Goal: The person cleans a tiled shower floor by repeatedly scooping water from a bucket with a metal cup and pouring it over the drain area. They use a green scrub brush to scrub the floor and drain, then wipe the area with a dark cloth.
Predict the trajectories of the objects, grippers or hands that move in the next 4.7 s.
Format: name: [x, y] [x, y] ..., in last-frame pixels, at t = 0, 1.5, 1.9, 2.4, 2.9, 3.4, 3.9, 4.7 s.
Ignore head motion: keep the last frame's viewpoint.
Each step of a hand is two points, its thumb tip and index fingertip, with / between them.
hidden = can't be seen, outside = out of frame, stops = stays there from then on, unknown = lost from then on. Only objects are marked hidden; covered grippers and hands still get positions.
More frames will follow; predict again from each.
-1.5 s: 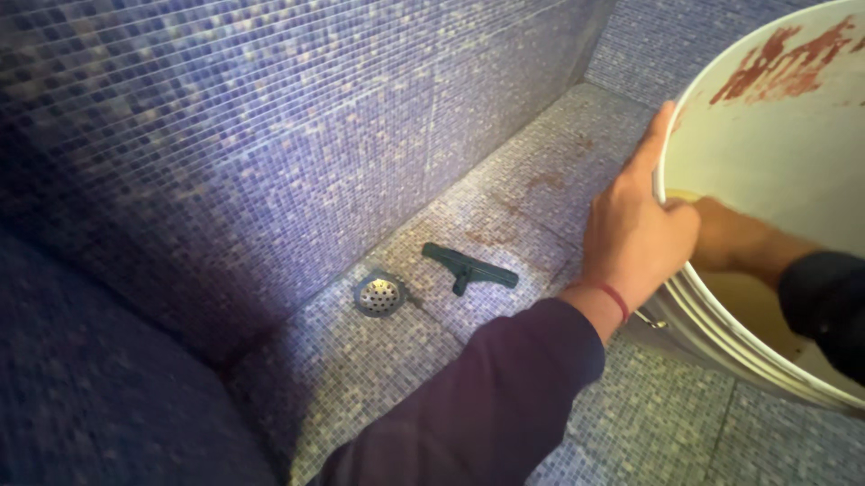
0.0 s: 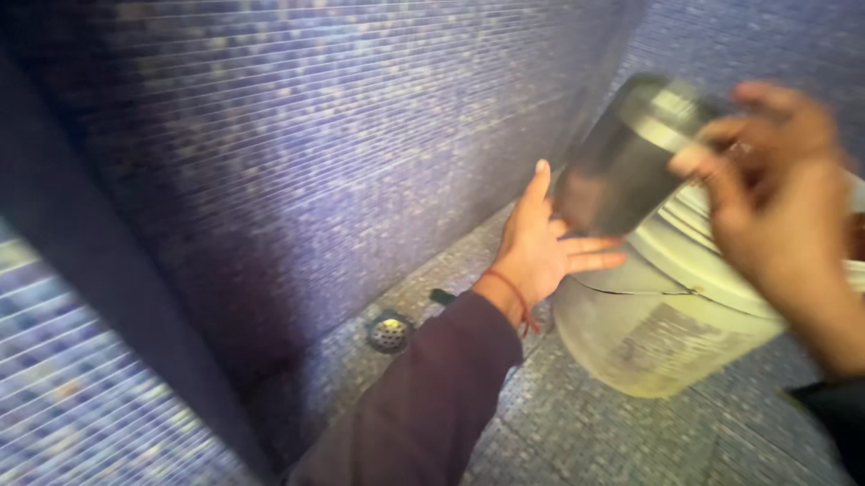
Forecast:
metal cup: [635, 155] [422, 362] [422, 358] [426, 361] [421, 361] [421, 360] [424, 358] [423, 345]
left hand: [541, 168]/[571, 193] [397, 383]/[386, 352] [395, 389]/[383, 369] [391, 370]/[380, 342] [389, 387]/[383, 343] [389, 378]/[378, 352] [396, 376]/[384, 382] [378, 383]/[373, 376]
right hand: [703, 157]/[751, 107] [405, 388]/[436, 321] [407, 381]/[438, 320] [407, 380]/[438, 322] [412, 380]/[440, 321] [413, 388]/[437, 326] [418, 380]/[443, 314] [422, 380]/[440, 307]

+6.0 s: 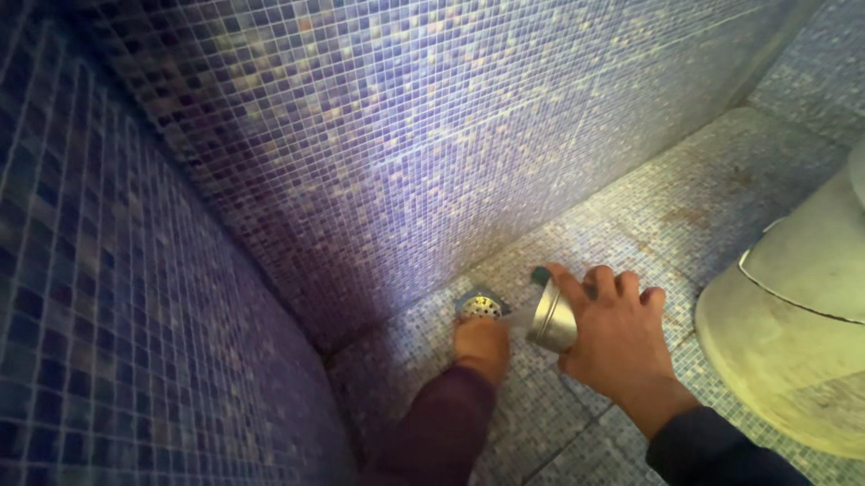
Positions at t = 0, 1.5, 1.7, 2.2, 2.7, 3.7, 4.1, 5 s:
white plastic bucket: [791, 311] [791, 311] [791, 311] outside outside outside outside outside
metal cup: [557, 317] outside outside outside outside outside outside outside
left hand: [500, 333]/[491, 333] [635, 250]/[610, 218] [799, 218]/[733, 173] outside outside outside outside outside
right hand: [566, 355]/[548, 258] outside outside outside outside outside outside outside

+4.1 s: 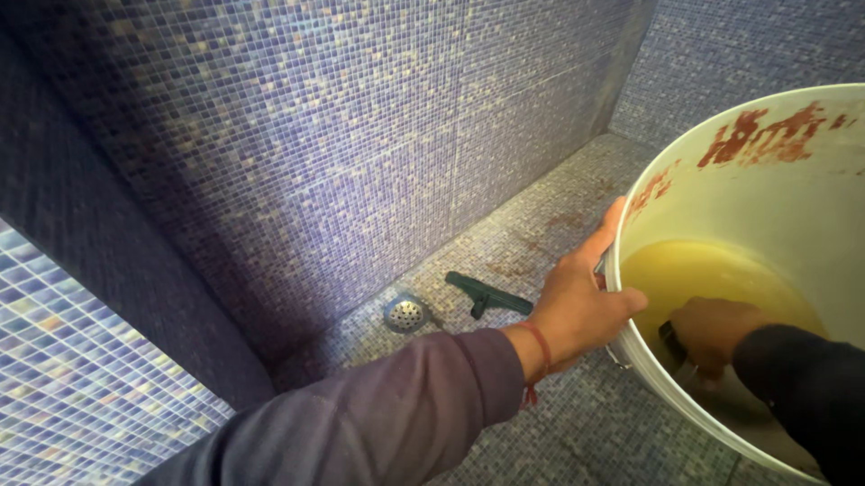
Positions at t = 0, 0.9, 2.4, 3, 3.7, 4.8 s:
white plastic bucket: [750, 277] [792, 282] [521, 275] stops
metal cup: [679, 351] [679, 288] [833, 159] [693, 107] [452, 309] [447, 299]
left hand: [640, 299]/[619, 197] [652, 295]/[655, 183] [653, 202]/[631, 210] [439, 317]/[437, 313] [437, 368]/[417, 320] [430, 342]/[409, 311]
right hand: [717, 380]/[702, 357] [678, 282]/[712, 270] [810, 177]/[853, 167] [628, 209]/[667, 207] [443, 327]/[467, 303] [444, 320]/[461, 296]

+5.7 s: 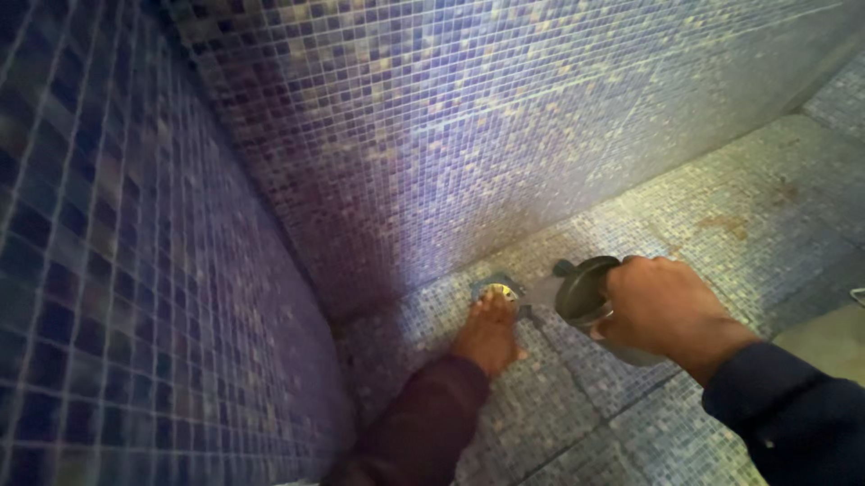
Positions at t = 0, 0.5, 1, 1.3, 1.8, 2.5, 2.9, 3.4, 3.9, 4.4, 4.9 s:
white plastic bucket: [827, 344] [827, 344] [827, 344] [827, 344] [827, 344] [827, 344] [827, 344] [827, 344] outside outside outside
metal cup: [597, 305] [588, 289] [586, 284] [586, 278] [649, 243] [652, 215] outside outside outside outside [814, 316]
left hand: [521, 348]/[505, 296] [519, 344]/[511, 311] [520, 343]/[511, 305] [521, 340]/[508, 322] [508, 310]/[505, 309] [571, 274]/[550, 263] [737, 213]/[704, 193] outside outside outside [665, 365]/[667, 342]
right hand: [597, 332]/[622, 306] [609, 312]/[626, 301] [611, 299]/[621, 292] [606, 295]/[619, 288] [614, 277]/[616, 256] [661, 283]/[663, 236] outside outside outside outside [834, 330]/[839, 326]

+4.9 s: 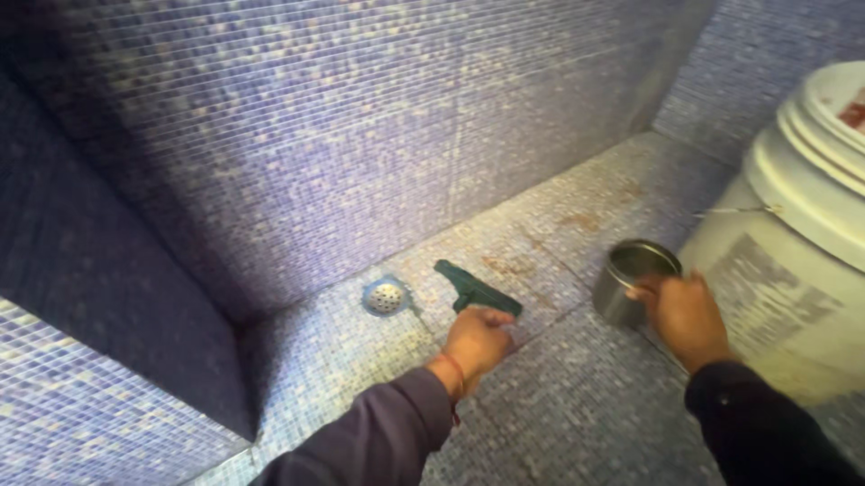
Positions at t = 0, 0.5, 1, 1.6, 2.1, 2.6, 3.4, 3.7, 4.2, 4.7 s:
green squeegee-style scrub brush: [476, 290] [476, 290] [478, 269] [694, 435] [495, 319] [433, 331] [371, 324] [226, 386] [321, 338] [405, 338]
left hand: [505, 337]/[510, 318] [428, 346]/[434, 330] [399, 353]/[403, 338] [594, 433]/[597, 416] [487, 361]/[482, 339] [372, 369]/[364, 348] [299, 393]/[302, 360] [265, 395]/[252, 350] [271, 399]/[259, 361] [372, 390]/[362, 350]
right hand: [632, 291]/[641, 287] [519, 300]/[506, 269] [485, 289]/[490, 274] [700, 419]/[719, 431] [494, 317]/[509, 319] [447, 334]/[447, 321] [371, 338]/[378, 319] [248, 411]/[240, 401] [309, 331]/[318, 308] [436, 358]/[431, 345]

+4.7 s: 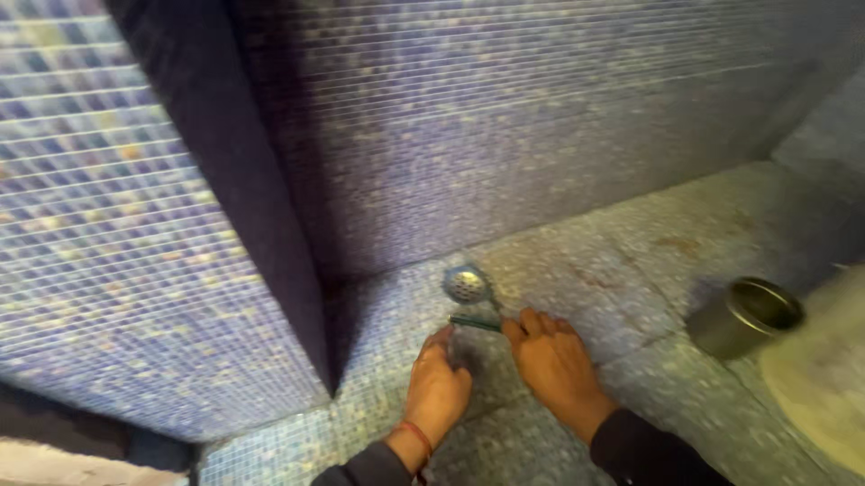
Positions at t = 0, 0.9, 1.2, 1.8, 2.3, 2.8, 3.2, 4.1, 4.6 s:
green squeegee-style scrub brush: [487, 324] outside outside [677, 413] [693, 381] [630, 287] [595, 229] [400, 244] [426, 278]
small yellow scrap: outside outside outside [673, 399] [602, 371] [542, 348] stops
left hand: [453, 367]/[445, 327] outside/[772, 483] [724, 485]/[722, 452] [661, 459]/[657, 434] [608, 415]/[598, 377] [470, 336]/[465, 311] [450, 351]/[440, 283] [408, 338]/[396, 302] [390, 337]/[383, 298]
right hand: [522, 349]/[517, 335] outside outside [708, 439]/[705, 437] [670, 401]/[666, 407] [621, 298]/[623, 305] [592, 240]/[593, 243] [431, 249]/[408, 237] [449, 275]/[432, 266]

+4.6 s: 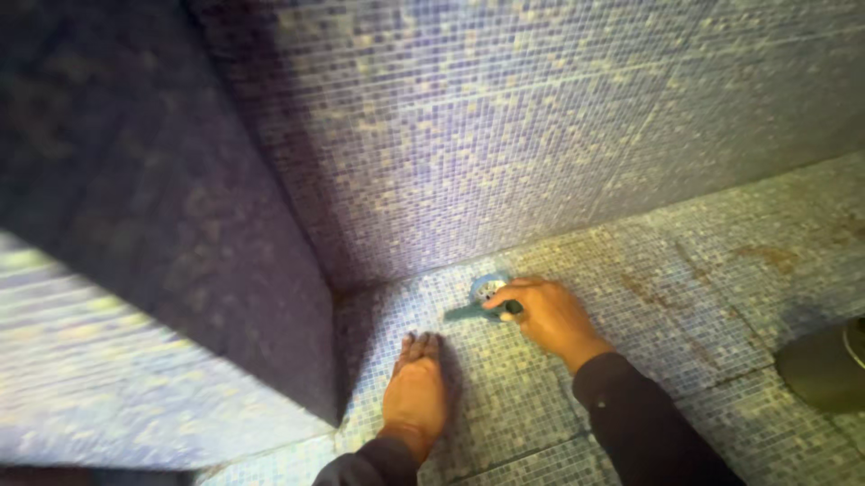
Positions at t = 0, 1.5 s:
green squeegee-style scrub brush: [482, 311] [496, 412]
left hand: [437, 371]/[431, 324] [412, 404]/[403, 346]
right hand: [510, 307]/[490, 297] [490, 413]/[492, 392]

